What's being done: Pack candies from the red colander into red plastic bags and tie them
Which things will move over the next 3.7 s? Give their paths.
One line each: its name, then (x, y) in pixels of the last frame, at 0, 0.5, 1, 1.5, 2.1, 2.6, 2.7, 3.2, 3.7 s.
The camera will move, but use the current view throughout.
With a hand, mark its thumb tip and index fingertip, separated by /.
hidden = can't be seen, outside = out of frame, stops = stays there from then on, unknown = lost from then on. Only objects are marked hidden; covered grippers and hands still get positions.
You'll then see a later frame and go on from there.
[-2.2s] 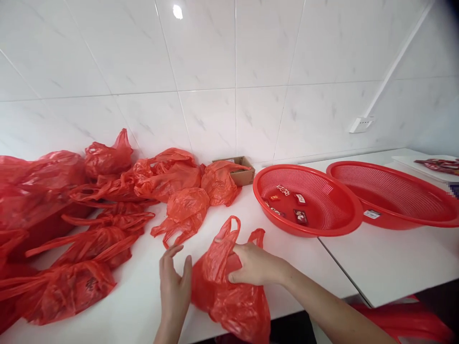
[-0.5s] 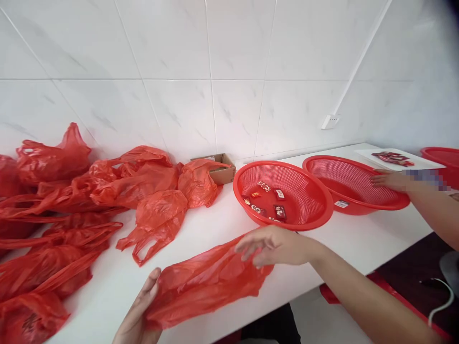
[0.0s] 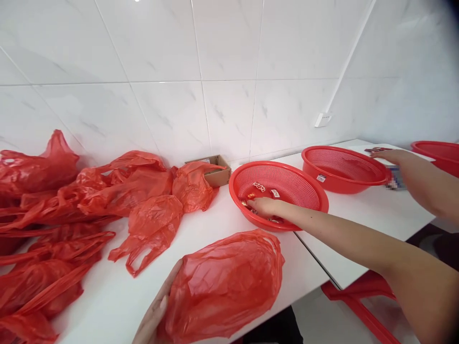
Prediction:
red and gold wrapped candies: (248, 205) (248, 205) (248, 205) (246, 202) (223, 264) (216, 269) stops
dark red wrapped candies: (276, 215) (276, 215) (276, 215) (276, 215) (276, 215) (276, 215) (276, 215) (275, 198) (273, 219)
left hand: (168, 289)/(174, 262) (167, 282)/(178, 260) (161, 290)/(169, 265) (156, 293)/(168, 269) (168, 299)/(172, 269) (174, 304)/(177, 271) (173, 303)/(176, 271) (176, 298)/(181, 270) (178, 297)/(182, 268)
right hand: (256, 216)/(249, 210) (254, 203)/(251, 194) (260, 208)/(256, 197) (245, 206)/(245, 202) (231, 249)/(224, 241) (249, 207)/(241, 200) unknown

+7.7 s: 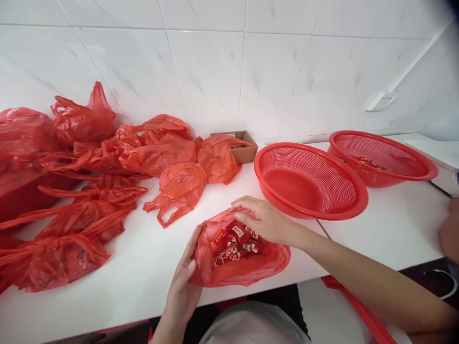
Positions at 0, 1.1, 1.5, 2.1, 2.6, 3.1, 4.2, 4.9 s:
red plastic bag: (240, 252) (238, 249) (235, 243) (224, 219) (222, 254) (203, 242) (207, 259) (209, 225)
left hand: (193, 254)/(200, 228) (198, 260)/(197, 245) (182, 251)/(181, 260) (156, 157)/(145, 111) (217, 174)/(201, 195) (218, 224)/(223, 224) (189, 229)/(200, 220) (192, 211)/(196, 221)
right hand: (238, 214)/(229, 213) (260, 242)/(261, 219) (283, 202)/(288, 212) (286, 130)/(282, 137) (219, 185)/(209, 173) (234, 208)/(223, 203) (217, 203)/(230, 216) (217, 201)/(217, 204)

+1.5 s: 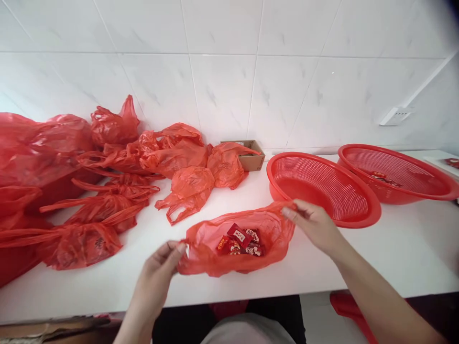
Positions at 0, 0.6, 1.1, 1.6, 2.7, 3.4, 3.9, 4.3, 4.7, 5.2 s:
red plastic bag: (237, 243) (227, 213) (223, 245) (208, 235) (209, 253) (213, 227) (219, 218) stops
left hand: (188, 245)/(186, 254) (180, 158)/(174, 124) (224, 177)/(209, 194) (222, 220)/(226, 221) (195, 225)/(206, 218) (199, 211)/(201, 221) (204, 214)/(199, 210) stops
right hand: (284, 209)/(289, 218) (283, 142)/(281, 147) (225, 186)/(217, 175) (236, 204)/(227, 199) (222, 203)/(233, 216) (223, 203)/(222, 207) (237, 196)/(236, 200) (234, 197)/(236, 200) (237, 197)/(239, 199) (241, 195)/(241, 197)

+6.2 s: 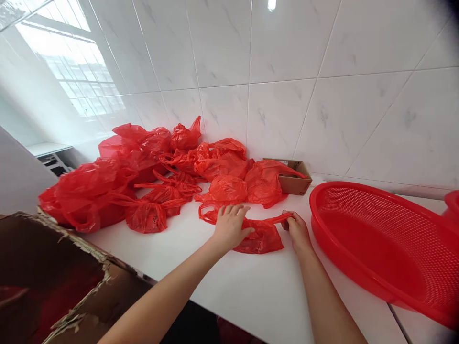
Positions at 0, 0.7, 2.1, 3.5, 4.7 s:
red plastic bag: (257, 237) (127, 236) (158, 209) stops
red plastic bag: (265, 183) (265, 183) (265, 183) (265, 183) (265, 198)
left hand: (250, 228)/(251, 213) (133, 224)/(134, 222) (161, 199)/(161, 193) (185, 193)/(190, 187) (240, 210)/(243, 206)
right hand: (283, 211)/(283, 217) (278, 217)/(277, 218) (276, 217)/(274, 219) (273, 216)/(273, 220) (253, 227)/(250, 227)

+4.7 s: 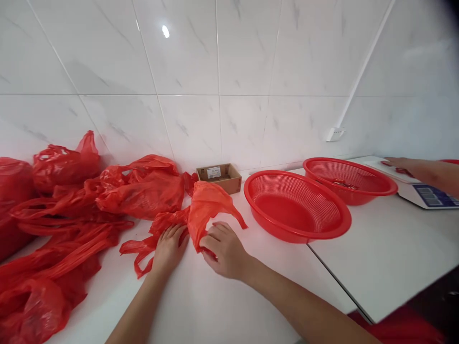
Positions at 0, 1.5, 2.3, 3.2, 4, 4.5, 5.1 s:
red plastic bag: (209, 210) (268, 282) hidden outside (230, 290) (228, 285) (226, 288)
red colander: (349, 181) (374, 174) (227, 266) (299, 232) stops
left hand: (188, 235)/(190, 229) (256, 270)/(265, 257) (201, 278)/(196, 263) (185, 309)/(182, 299) (206, 303)/(212, 286) (179, 281)/(173, 257) (186, 278)/(187, 278)
right hand: (206, 248)/(203, 250) (365, 195)/(357, 189) (326, 325)/(300, 324) (239, 327)/(218, 317) outside/(234, 307) (254, 289)/(242, 262) (266, 283)/(271, 282)

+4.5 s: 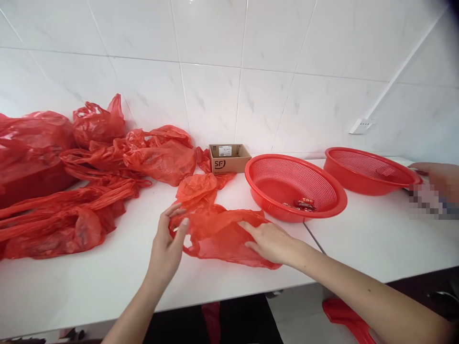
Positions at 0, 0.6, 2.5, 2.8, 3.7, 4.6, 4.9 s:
red plastic bag: (226, 236) (224, 237) hidden (239, 272) (222, 262) (224, 270) (224, 273)
dark red and orange wrapped candies: (306, 202) (306, 202) (292, 200) (267, 217) (227, 251) stops
red patterned wrapped candy: (303, 207) (303, 207) (303, 207) (303, 207) (303, 207) (271, 192) hidden
left hand: (187, 221)/(183, 206) (193, 221)/(194, 222) unknown
right hand: (248, 243)/(240, 223) (259, 241)/(263, 242) (293, 207)/(289, 207) (258, 217)/(254, 217) (260, 196)/(253, 189) (269, 201)/(265, 191) unknown

